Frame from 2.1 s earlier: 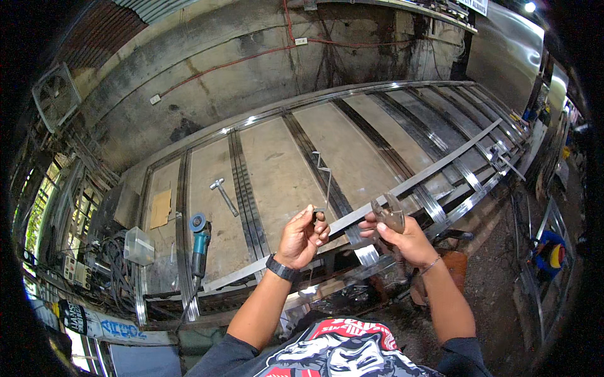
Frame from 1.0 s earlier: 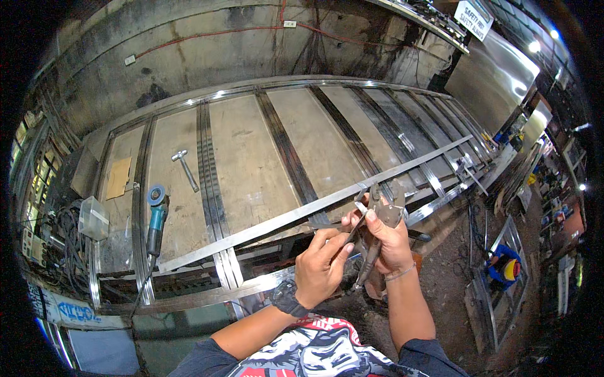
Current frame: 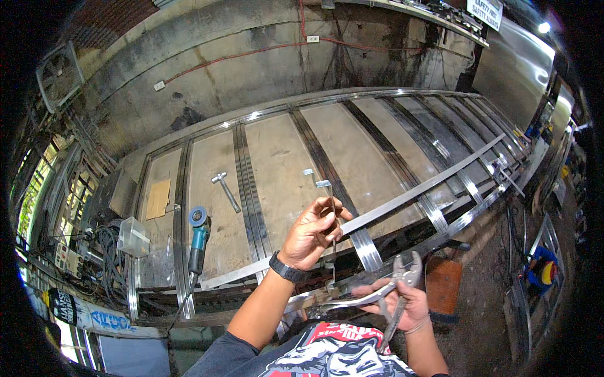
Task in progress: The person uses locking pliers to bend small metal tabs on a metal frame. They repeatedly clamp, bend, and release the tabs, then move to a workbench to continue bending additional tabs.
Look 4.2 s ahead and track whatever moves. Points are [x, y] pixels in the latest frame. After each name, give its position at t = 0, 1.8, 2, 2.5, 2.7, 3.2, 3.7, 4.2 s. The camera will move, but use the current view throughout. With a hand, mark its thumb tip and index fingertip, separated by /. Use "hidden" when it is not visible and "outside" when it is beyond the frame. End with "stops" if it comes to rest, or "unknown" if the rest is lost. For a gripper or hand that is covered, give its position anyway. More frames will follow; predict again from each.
locking pliers: [400, 286] [404, 268] [404, 258] [388, 248] [393, 245] [379, 241] [427, 251] [398, 281]
bent metal strip with tabs: [333, 215] [354, 226] [344, 202] [362, 196] [372, 189] [352, 188] [311, 194] [317, 198]
left hand: [332, 214]/[335, 204] [356, 229]/[364, 232] [329, 190]/[345, 198] [345, 180]/[366, 171] [355, 191]/[361, 170] [348, 203]/[351, 186] [295, 209]/[303, 201] [299, 216]/[314, 208]
right hand: [405, 277]/[375, 280] [387, 274]/[372, 273] [389, 257]/[382, 248] [370, 257]/[371, 248] [378, 257]/[376, 251] [363, 252]/[359, 247] [425, 246]/[394, 244] [396, 300]/[372, 284]

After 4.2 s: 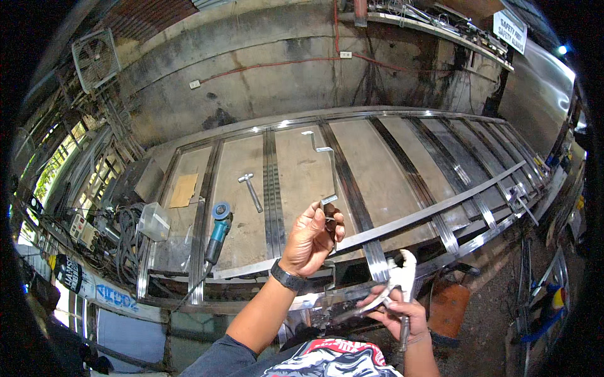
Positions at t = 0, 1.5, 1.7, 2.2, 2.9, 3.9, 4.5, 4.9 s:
locking pliers: [399, 287] [413, 300] [411, 299] [408, 300] [393, 275] [403, 270] [392, 277] [387, 276]
bent metal strip with tabs: [333, 200] [400, 272] [400, 268] [400, 269] [345, 225] [371, 222] [371, 229] [368, 229]
left hand: [316, 214]/[330, 209] [394, 290]/[400, 261] [392, 290]/[400, 262] [390, 289]/[398, 263] [329, 235]/[345, 221] [352, 246]/[366, 227] [356, 250]/[372, 233] [356, 251]/[373, 240]
right hand: [395, 305]/[375, 288] [406, 331]/[394, 311] [405, 333]/[391, 310] [403, 335]/[388, 315] [390, 301]/[380, 290] [413, 278]/[371, 281] [391, 288]/[360, 282] [379, 300]/[355, 287]

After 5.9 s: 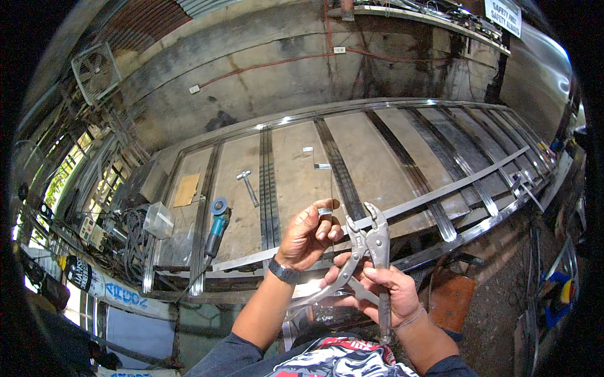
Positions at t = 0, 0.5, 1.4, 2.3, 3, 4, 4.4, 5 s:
locking pliers: [370, 254] [357, 241] [353, 244] [395, 253] [361, 251] [343, 271] [338, 272] [340, 262]
bent metal strip with tabs: [330, 209] [347, 203] [340, 205] [331, 207] [335, 212] [319, 228] [314, 233] [317, 225]
left hand: [308, 207]/[336, 202] [332, 238]/[346, 215] [328, 224]/[344, 212] [309, 206]/[339, 192] [300, 204]/[344, 200] [269, 211]/[316, 223] [276, 211]/[312, 225] [297, 225]/[322, 229]
right hand: [369, 266]/[337, 259] [347, 259]/[326, 251] [344, 263]/[323, 253] [371, 269]/[368, 241] [351, 277]/[353, 263] [337, 298]/[333, 285] [333, 303]/[325, 285] [333, 281]/[341, 277]

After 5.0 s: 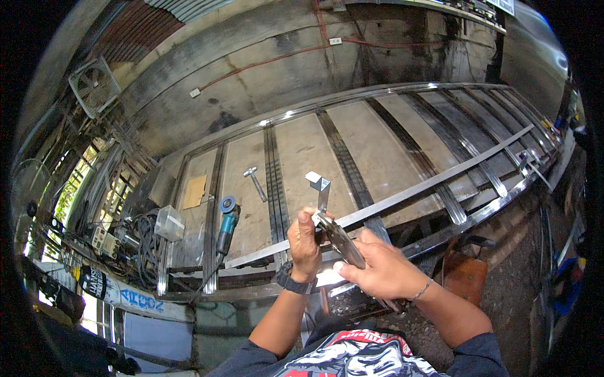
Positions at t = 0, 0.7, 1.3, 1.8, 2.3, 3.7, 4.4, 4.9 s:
locking pliers: [345, 247] [363, 232] [401, 234] [394, 243] [356, 244] [295, 284] [298, 261] [290, 265]
bent metal strip with tabs: [321, 211] [320, 200] [295, 178] [298, 167] [295, 177] [268, 253] [213, 195] [212, 193]
left hand: [300, 212]/[326, 216] [294, 197]/[319, 199] [273, 171]/[303, 165] [276, 165]/[302, 148] [273, 186]/[287, 190] [253, 267]/[275, 240] [195, 198]/[209, 177] [192, 193]/[207, 173]
right hand: [339, 267]/[348, 263] [361, 256]/[361, 251] [408, 242]/[382, 228] [401, 263]/[371, 240] [343, 281]/[332, 251] [287, 314]/[281, 297] [285, 282]/[282, 268] [277, 284]/[274, 273]

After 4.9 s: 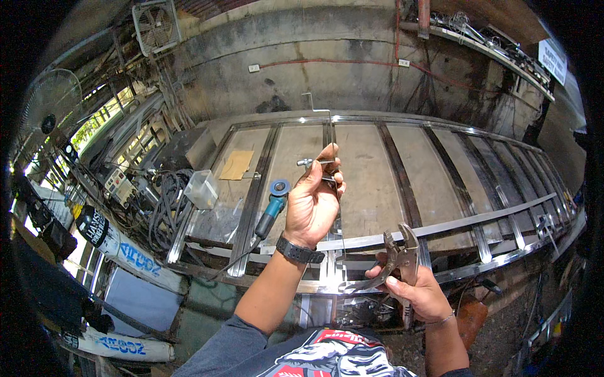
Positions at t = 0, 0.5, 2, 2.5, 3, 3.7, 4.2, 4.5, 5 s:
locking pliers: [403, 263] [412, 261] [390, 309] [383, 321] [389, 312] [410, 241] [409, 257] [408, 253] [393, 256]
bent metal strip with tabs: [334, 170] [331, 179] [357, 289] [359, 302] [360, 294] [364, 234] [338, 200] [341, 201] [352, 201]
left hand: [311, 162]/[332, 147] [315, 173]/[335, 158] [366, 275]/[370, 277] [362, 288]/[365, 289] [362, 281]/[367, 279] [354, 241]/[361, 250] [318, 198]/[335, 215] [321, 197]/[339, 214] [331, 201]/[354, 200]
right hand: [388, 280]/[378, 270] [394, 274]/[387, 252] [387, 335]/[375, 303] [388, 341]/[371, 305] [386, 335]/[374, 307] [403, 260]/[397, 263] [403, 260]/[385, 260] [396, 261]/[389, 247] [399, 255]/[369, 250]

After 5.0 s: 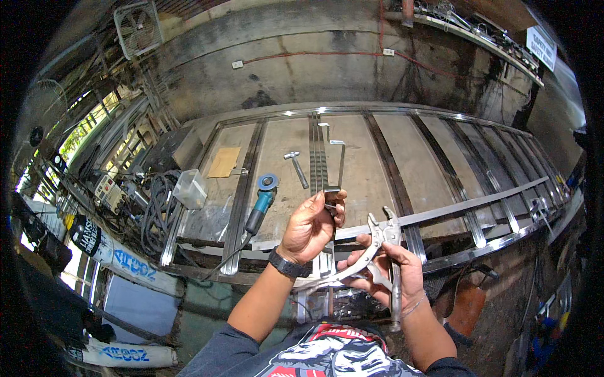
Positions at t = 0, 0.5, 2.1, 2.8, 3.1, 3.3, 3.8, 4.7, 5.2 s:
locking pliers: [383, 245] [377, 243] [418, 250] [356, 262] [353, 263] [350, 264] [349, 266] [340, 269] [342, 269]
bent metal strip with tabs: [338, 191] [335, 196] [332, 204] [341, 211] [340, 213] [338, 214] [336, 218] [327, 223] [329, 218]
left hand: [316, 193]/[340, 191] [315, 202]/[341, 193] [312, 209]/[340, 197] [322, 223]/[346, 215] [321, 223]/[347, 210] [317, 225]/[346, 212] [318, 232]/[345, 215] [321, 219]/[345, 222] [327, 222]/[347, 228]
right hand: [389, 244]/[358, 241] [372, 253]/[337, 238] [398, 299]/[366, 250] [355, 302]/[319, 281] [348, 299]/[328, 283] [340, 302]/[325, 285] [336, 308]/[324, 294] stops

